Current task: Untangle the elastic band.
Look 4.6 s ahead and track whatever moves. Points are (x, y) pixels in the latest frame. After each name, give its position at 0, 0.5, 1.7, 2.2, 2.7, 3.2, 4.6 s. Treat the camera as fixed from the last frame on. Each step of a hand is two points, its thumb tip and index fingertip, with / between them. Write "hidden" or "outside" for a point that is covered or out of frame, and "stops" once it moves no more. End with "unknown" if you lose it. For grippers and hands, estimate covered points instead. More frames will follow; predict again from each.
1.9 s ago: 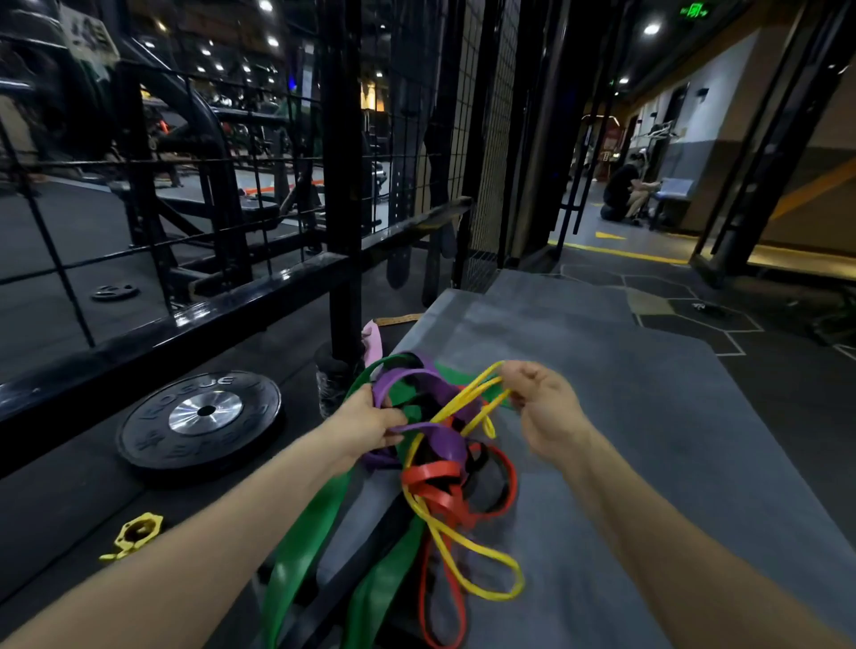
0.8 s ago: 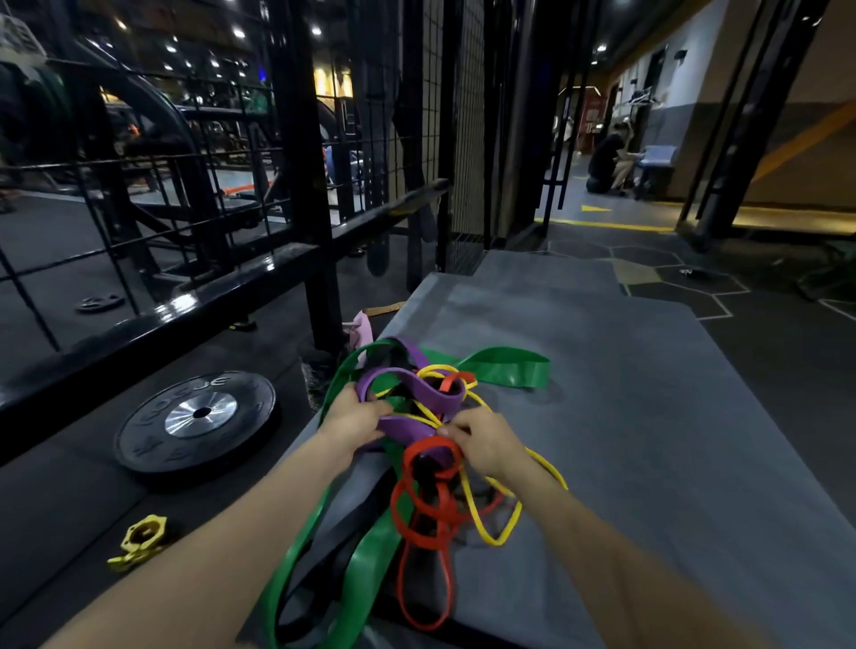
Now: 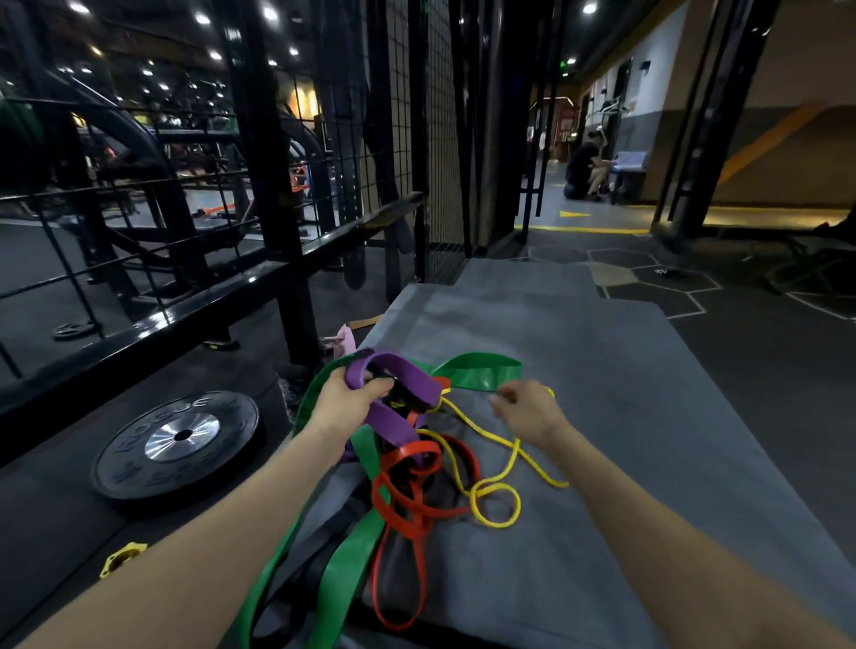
red elastic band: (412, 502) (412, 502) (412, 502) (412, 502) (412, 502) (412, 502) (532, 423)
purple elastic band: (399, 395) (490, 416) (451, 412) stops
black elastic band: (328, 542) (450, 410) (453, 439) (474, 368) (547, 361) (520, 446) (582, 462)
left hand: (389, 381)/(378, 378) (550, 465)/(547, 442) (432, 458)/(428, 450) (464, 370)/(467, 348) (546, 361)/(546, 339) (484, 432)/(485, 416) (513, 373)/(506, 378)
right hand: (490, 399)/(495, 419) (537, 385)/(544, 405) (495, 459)/(502, 435) (448, 407)/(494, 347) (552, 371)/(557, 355) (552, 420)/(544, 411) (606, 453)/(620, 460)

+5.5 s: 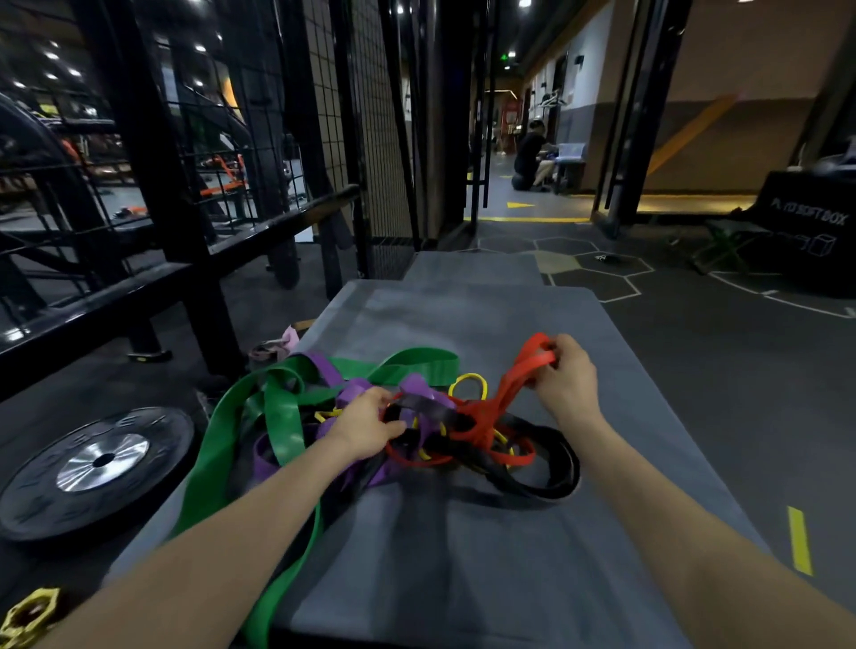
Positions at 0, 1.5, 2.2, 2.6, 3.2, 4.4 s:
red elastic band: (488, 415) (465, 456) (465, 456) (463, 448) (512, 459) (515, 487)
black elastic band: (475, 452) (417, 408) (429, 426) (426, 418) (496, 435) (534, 468)
left hand: (400, 425)/(392, 404) (406, 334)/(408, 330) (387, 450)/(370, 428) (388, 360)/(384, 359) (476, 430)/(473, 394) (503, 495)/(488, 450)
right hand: (543, 365)/(534, 358) (504, 435)/(514, 397) (470, 410)/(478, 402) (457, 408)/(467, 393) (535, 378)/(529, 391) (544, 501)/(553, 484)

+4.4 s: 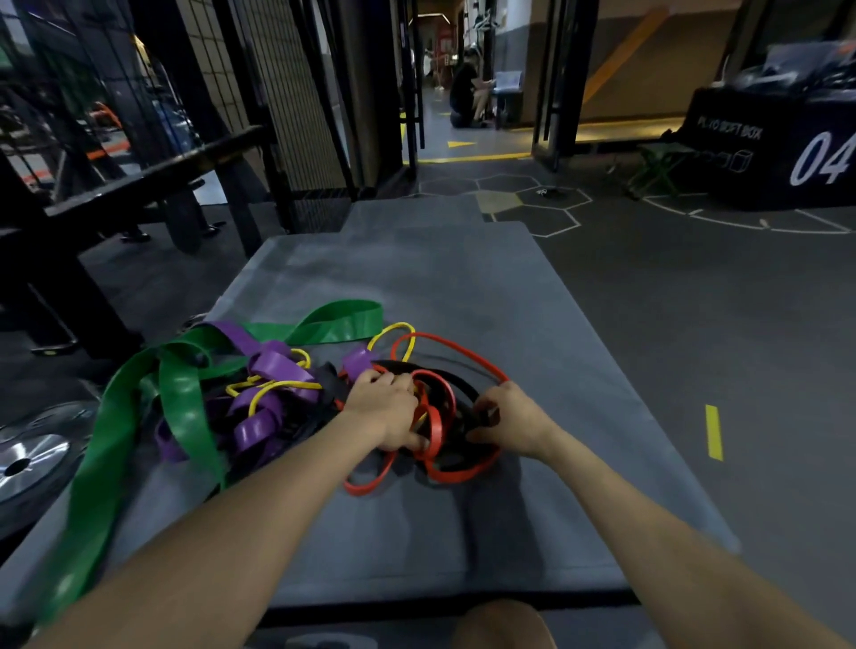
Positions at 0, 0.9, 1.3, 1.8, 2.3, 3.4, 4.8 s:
red elastic band: (439, 428) (351, 424) (364, 425) (326, 453) (335, 465) (376, 326) (272, 423)
black elastic band: (448, 408) (383, 459) (383, 459) (383, 459) (315, 471) (397, 383) (270, 290)
left hand: (427, 438)/(412, 396) (274, 451)/(299, 450) (315, 440)/(320, 433) (296, 475)/(307, 437) (288, 487)/(282, 425) (388, 302)/(376, 309) (286, 156)/(294, 152)
right hand: (467, 437)/(476, 420) (505, 382)/(509, 376) (508, 374)/(506, 366) (341, 458)/(343, 414) (366, 498)/(367, 432) (460, 125)/(464, 146) (347, 247)/(355, 229)

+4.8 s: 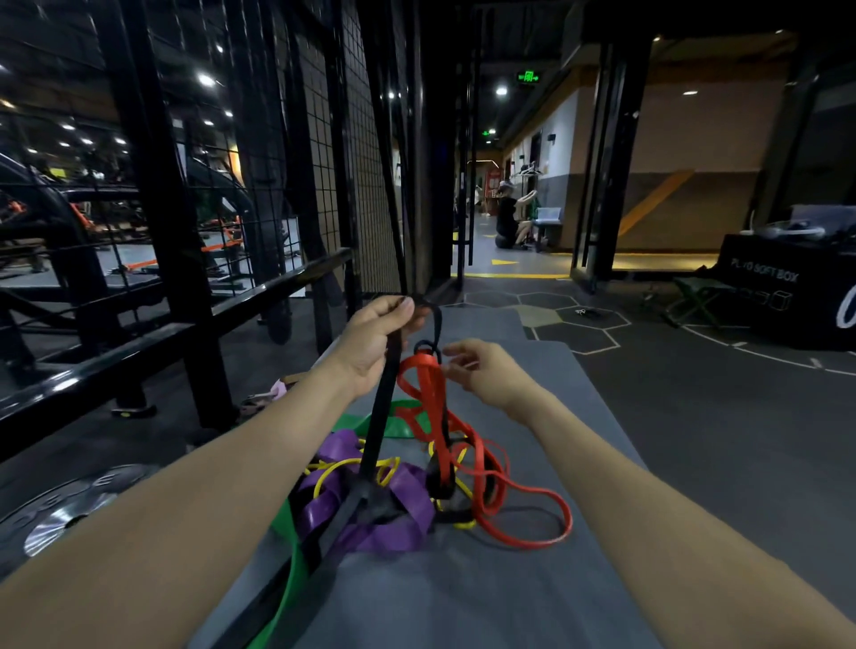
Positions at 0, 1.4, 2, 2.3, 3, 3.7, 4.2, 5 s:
red elastic band: (468, 462) (468, 462) (468, 462) (446, 430) (474, 483) (513, 489) (503, 479) (461, 582)
black elastic band: (391, 395) (409, 323) (434, 379) (401, 369) (373, 437) (393, 464) stops
left hand: (411, 303)/(419, 303) (388, 346)/(379, 352) (460, 332)/(460, 335) (434, 273)/(433, 273) (316, 359)/(316, 362) (482, 473)/(457, 475) (459, 469)/(451, 467) (374, 474)/(385, 489)
right hand: (439, 365)/(443, 351) (477, 338)/(485, 356) (482, 319)/(484, 325) (452, 373)/(452, 380) (558, 434)/(564, 442) (533, 447)/(535, 468) (557, 445)/(555, 461) (568, 490)/(564, 506)

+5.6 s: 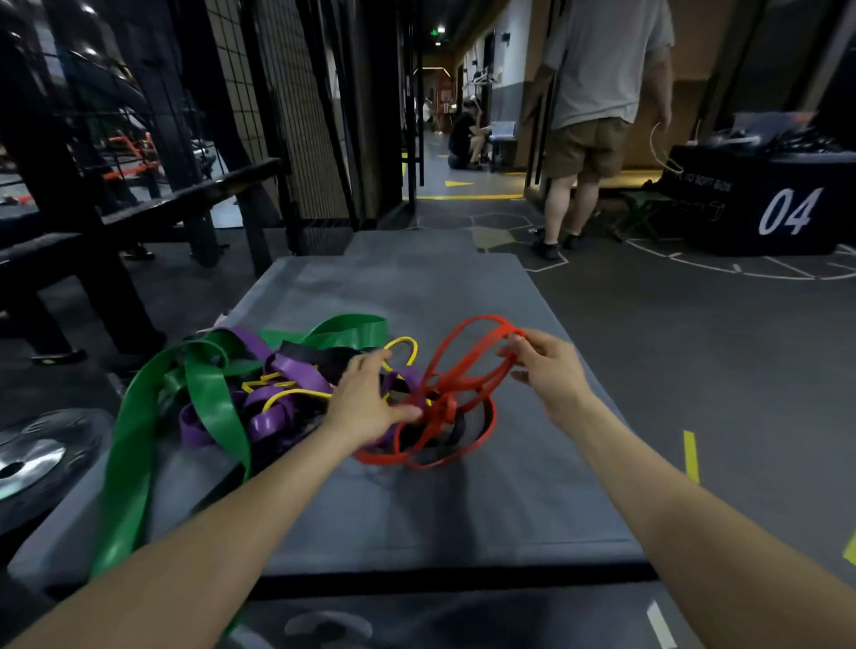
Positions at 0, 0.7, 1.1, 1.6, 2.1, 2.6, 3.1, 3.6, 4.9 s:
red elastic band: (452, 395) (416, 329) (388, 294) (365, 218) (310, 329) (281, 396) (230, 399) (211, 352) (280, 386)
left hand: (416, 410)/(386, 354) (388, 202)/(384, 212) (374, 71)/(374, 79) (261, 56)/(268, 67) (245, 108)/(258, 135) (316, 220)/(311, 207) (133, 155)/(129, 161) outside (286, 357)/(271, 355)
right hand: (511, 336)/(499, 337) (490, 260)/(490, 269) (379, 311)/(394, 286) (430, 156)/(431, 157) (486, 149)/(484, 162) (350, 102)/(339, 117) (307, 295)/(308, 290) (256, 367)/(259, 365) (326, 348)/(329, 334)

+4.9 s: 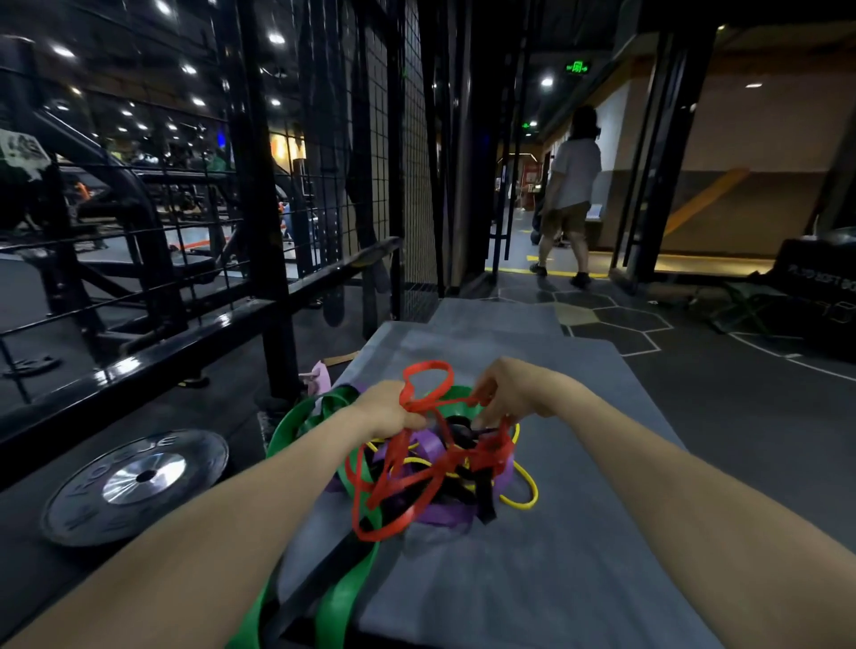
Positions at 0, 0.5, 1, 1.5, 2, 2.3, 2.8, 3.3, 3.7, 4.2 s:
red elastic band: (425, 455) (446, 466) (481, 484) (535, 467) (493, 441) (457, 448) (431, 466) (417, 476) (440, 449) (460, 465)
black elastic band: (455, 488) (455, 488) (455, 488) (455, 488) (455, 488) (455, 488) (486, 452) (487, 468) stops
left hand: (429, 428)/(416, 424) (381, 432)/(357, 427) (453, 425)/(438, 424) (530, 532)/(505, 478) (480, 436)/(489, 432) (457, 434)/(449, 428) (436, 451)/(427, 449) (415, 456)/(410, 452) (444, 447)/(429, 434) (470, 472)/(454, 451)
right hand: (470, 427)/(472, 414) (559, 344)/(551, 356) (546, 367)/(540, 375) (596, 385)/(591, 377) (588, 401)/(582, 393) (539, 419)/(530, 424) (487, 451)/(500, 473) (469, 457)/(474, 464) (534, 431)/(536, 433) (527, 449)/(514, 440)

